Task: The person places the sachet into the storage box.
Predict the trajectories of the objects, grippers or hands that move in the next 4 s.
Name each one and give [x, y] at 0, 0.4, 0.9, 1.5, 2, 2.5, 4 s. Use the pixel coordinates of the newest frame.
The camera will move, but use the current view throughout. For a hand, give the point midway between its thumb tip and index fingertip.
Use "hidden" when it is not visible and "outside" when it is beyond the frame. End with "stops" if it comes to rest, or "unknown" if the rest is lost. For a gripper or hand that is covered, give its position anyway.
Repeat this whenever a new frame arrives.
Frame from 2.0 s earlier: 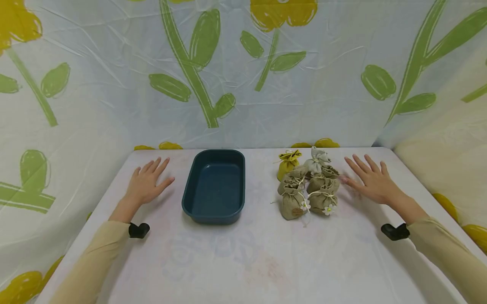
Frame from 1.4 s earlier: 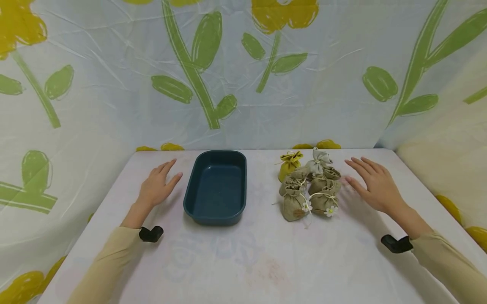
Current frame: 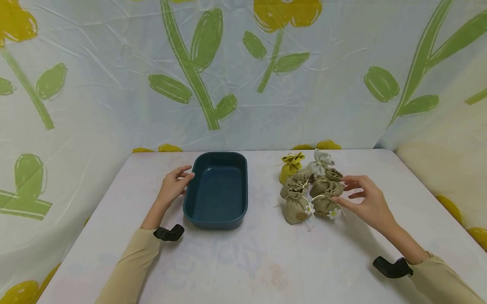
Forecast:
beige drawstring sachet with daisy: [325, 201] [325, 201] [326, 200] [326, 200] [326, 196] [326, 186] [270, 166]
right hand: [345, 191] [342, 191] [340, 193] [338, 199] [340, 196] [341, 183] [287, 160]

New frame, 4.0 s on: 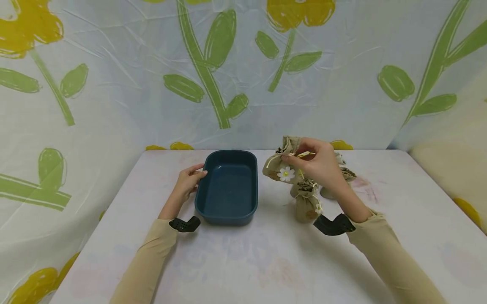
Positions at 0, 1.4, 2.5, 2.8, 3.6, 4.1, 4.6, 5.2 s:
beige drawstring sachet with daisy: [282, 165] [230, 157] [222, 165] stops
right hand: [298, 159] [239, 149] [229, 159] [228, 156] [231, 153] [235, 153] [244, 155] [264, 158]

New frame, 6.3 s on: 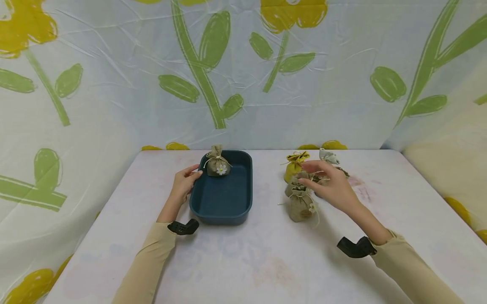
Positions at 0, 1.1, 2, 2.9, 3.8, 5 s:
beige drawstring sachet with daisy: [301, 205] [298, 205] [297, 205] [287, 193] [257, 165] [235, 158]
right hand: [310, 173] [306, 191] [307, 193] [300, 182] [271, 152] [244, 146]

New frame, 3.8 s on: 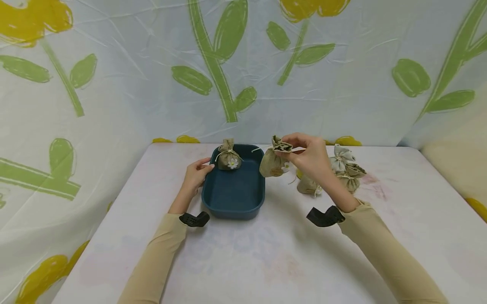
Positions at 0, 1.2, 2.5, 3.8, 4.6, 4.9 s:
beige drawstring sachet with daisy: [274, 160] [249, 153] [248, 160] stops
right hand: [287, 148] [258, 141] [257, 148] [274, 151] [312, 146] [323, 151]

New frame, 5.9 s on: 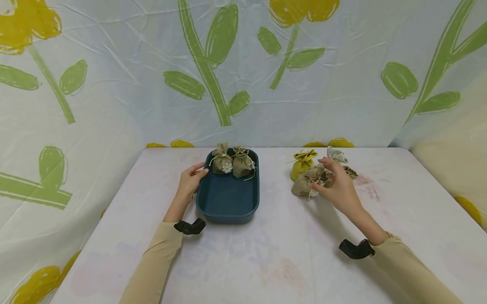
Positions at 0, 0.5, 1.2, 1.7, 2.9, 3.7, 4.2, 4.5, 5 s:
beige drawstring sachet with daisy: [307, 182] [306, 183] [306, 184] [304, 186] [283, 165] [243, 163] [227, 166] [222, 168] [220, 172]
right hand: [323, 173] [324, 174] [320, 177] [319, 178] [299, 157] [259, 152] [239, 156] [231, 158] [227, 163]

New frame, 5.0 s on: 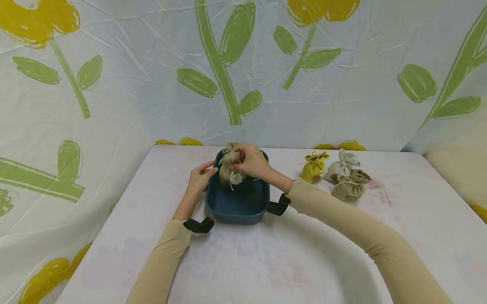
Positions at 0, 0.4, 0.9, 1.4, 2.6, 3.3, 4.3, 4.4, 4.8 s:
beige drawstring sachet with daisy: [349, 187] [349, 187] [349, 187] [349, 187] [349, 187] [349, 187] [350, 188] [346, 187] [329, 183]
right hand: [238, 162] [240, 168] [244, 162] [258, 164] [350, 166] [366, 177] [356, 179] [352, 177] [333, 174]

